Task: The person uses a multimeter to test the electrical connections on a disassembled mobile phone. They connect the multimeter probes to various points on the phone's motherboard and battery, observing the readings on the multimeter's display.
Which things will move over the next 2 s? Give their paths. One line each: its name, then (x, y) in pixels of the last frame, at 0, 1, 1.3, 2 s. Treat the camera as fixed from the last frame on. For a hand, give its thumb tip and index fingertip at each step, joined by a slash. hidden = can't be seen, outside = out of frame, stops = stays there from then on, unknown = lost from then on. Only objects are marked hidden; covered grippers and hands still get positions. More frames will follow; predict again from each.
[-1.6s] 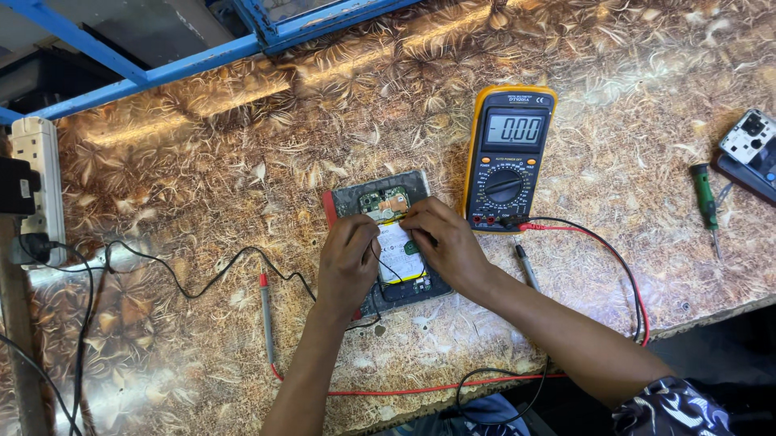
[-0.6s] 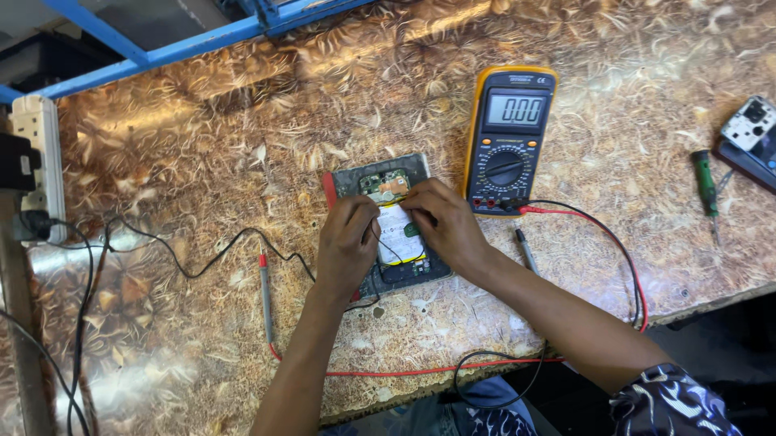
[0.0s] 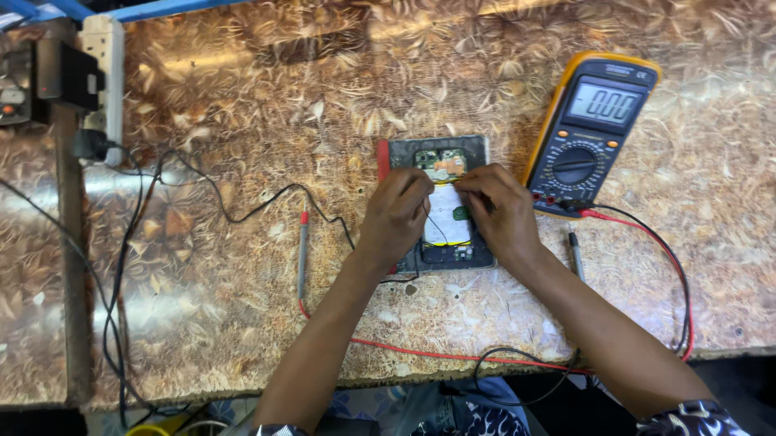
right hand: (465, 192)/(453, 185) (455, 188)/(451, 187) (459, 185)/(453, 183) (445, 191)/(444, 189)

